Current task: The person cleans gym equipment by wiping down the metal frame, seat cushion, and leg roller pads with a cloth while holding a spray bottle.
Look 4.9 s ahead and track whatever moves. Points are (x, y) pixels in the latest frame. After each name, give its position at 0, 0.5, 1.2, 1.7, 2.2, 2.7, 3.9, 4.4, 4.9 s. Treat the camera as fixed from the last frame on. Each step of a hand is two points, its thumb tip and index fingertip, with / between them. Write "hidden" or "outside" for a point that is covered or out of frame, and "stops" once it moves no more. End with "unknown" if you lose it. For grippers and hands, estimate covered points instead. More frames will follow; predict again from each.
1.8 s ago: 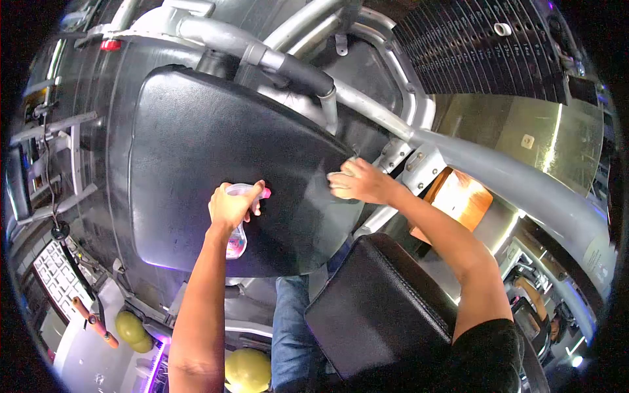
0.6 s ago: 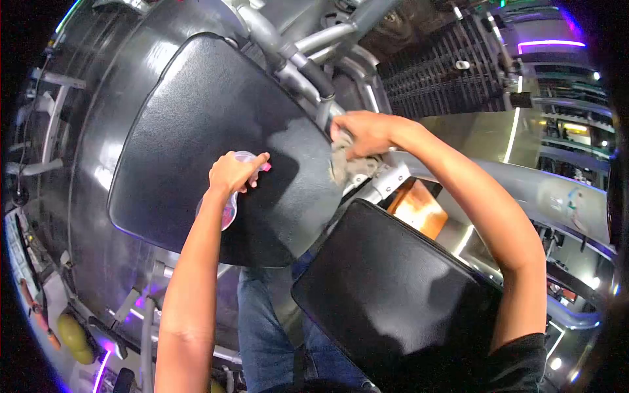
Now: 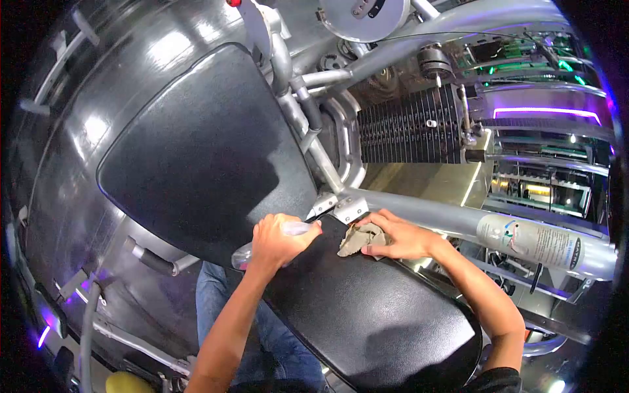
clear spray bottle with pink nozzle: (270, 243) (261, 285) (258, 289) (245, 306) (227, 331) (213, 340) (190, 356) (195, 370) (210, 378)
gray cleaning cloth: (362, 240) (311, 222) (316, 233) (304, 230) (309, 231) (303, 259) (278, 304) (295, 298) (275, 280)
left hand: (317, 226)/(298, 229) (285, 264)/(273, 270) (294, 266)/(282, 273) (273, 285)/(264, 294) (246, 312)/(250, 320) (228, 324)/(233, 332) (207, 349)/(212, 353) (211, 362)/(216, 366) (221, 369)/(228, 372)
right hand: (369, 247)/(361, 226) (318, 219)/(309, 209) (320, 236)/(311, 223) (307, 233)/(303, 210) (314, 234)/(300, 215) (312, 260)/(296, 242) (285, 307)/(273, 290) (268, 308)/(268, 303) (263, 298)/(261, 293)

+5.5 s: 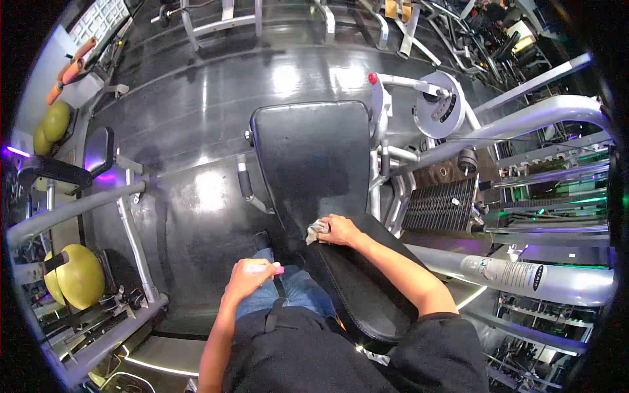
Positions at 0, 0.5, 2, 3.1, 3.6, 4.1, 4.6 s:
clear spray bottle with pink nozzle: (255, 269) (266, 274) (334, 230) (331, 247) (331, 252) (338, 256) (333, 263)
gray cleaning cloth: (316, 232) (341, 239) (378, 247) (375, 236) (407, 252) (416, 257) (391, 268)
left hand: (274, 263)/(271, 274) (291, 265)/(289, 273) (358, 230)/(344, 243) (351, 243)/(338, 256) (351, 249)/(342, 260) (362, 255)/(349, 265) (359, 258)/(347, 272)
right hand: (317, 235)/(320, 220) (342, 241)/(341, 224) (384, 252)/(379, 235) (377, 235)/(378, 233) (407, 256)/(404, 243) (418, 254)/(412, 247) (394, 280)/(382, 263)

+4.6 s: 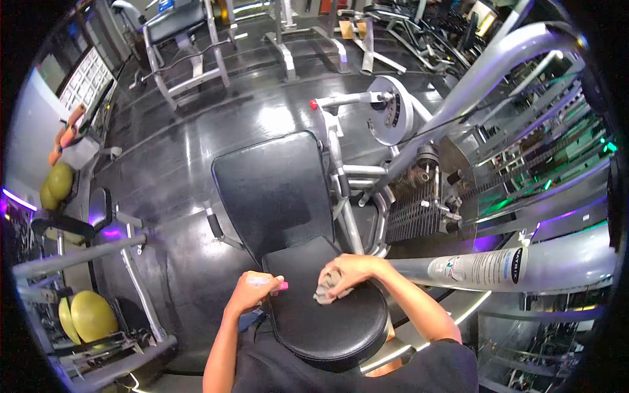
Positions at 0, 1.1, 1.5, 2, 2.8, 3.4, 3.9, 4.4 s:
clear spray bottle with pink nozzle: (258, 282) (230, 291) (221, 287) (210, 285) (208, 295) (208, 298) (216, 300) (224, 308)
gray cleaning cloth: (328, 285) (319, 279) (296, 296) (278, 292) (288, 288) (267, 315) (274, 312) (290, 299)
left hand: (282, 276)/(277, 290) (250, 281)/(251, 295) (239, 281)/(240, 294) (227, 280)/(226, 295) (221, 289)/(221, 303) (222, 293)/(222, 306) (232, 295)/(232, 307) (244, 296)/(247, 310)
right hand: (330, 296)/(322, 281) (317, 285)/(313, 275) (293, 301)/(292, 290) (277, 295)/(277, 285) (272, 302)/(272, 295) (272, 317)/(267, 308) (272, 319)/(271, 303) (289, 305)/(284, 291)

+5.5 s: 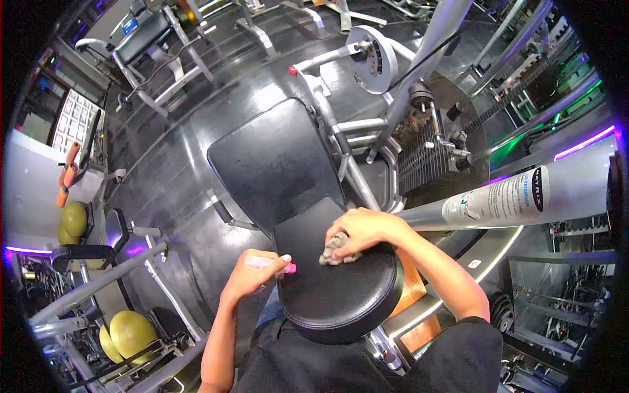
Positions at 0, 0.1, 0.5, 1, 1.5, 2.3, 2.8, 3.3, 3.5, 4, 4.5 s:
clear spray bottle with pink nozzle: (258, 263) (260, 261) (278, 258) (296, 251) (308, 256) (306, 264) (300, 267) (295, 267) (276, 275) (255, 290) (256, 290)
gray cleaning cloth: (337, 250) (351, 257) (350, 228) (368, 222) (386, 237) (400, 257) (386, 258) (366, 245) (348, 279) (335, 261) (338, 268)
left hand: (289, 256)/(283, 272) (290, 253)/(283, 270) (308, 251)/(297, 266) (326, 244)/(314, 252) (333, 243)/(324, 245) (328, 252)/(319, 254) (323, 254)/(318, 258) (331, 262)/(317, 269) (310, 269)/(300, 275) (284, 281)/(281, 289) (280, 278)/(280, 288)
right hand: (337, 256)/(333, 243) (352, 266)/(345, 252) (352, 233)/(350, 221) (365, 227)/(362, 218) (381, 240)/(379, 232) (395, 259)/(394, 245) (384, 264)/(382, 248) (364, 248)/(361, 236) (348, 288)/(344, 270) (334, 269)/(332, 254) (335, 275)/(336, 257)

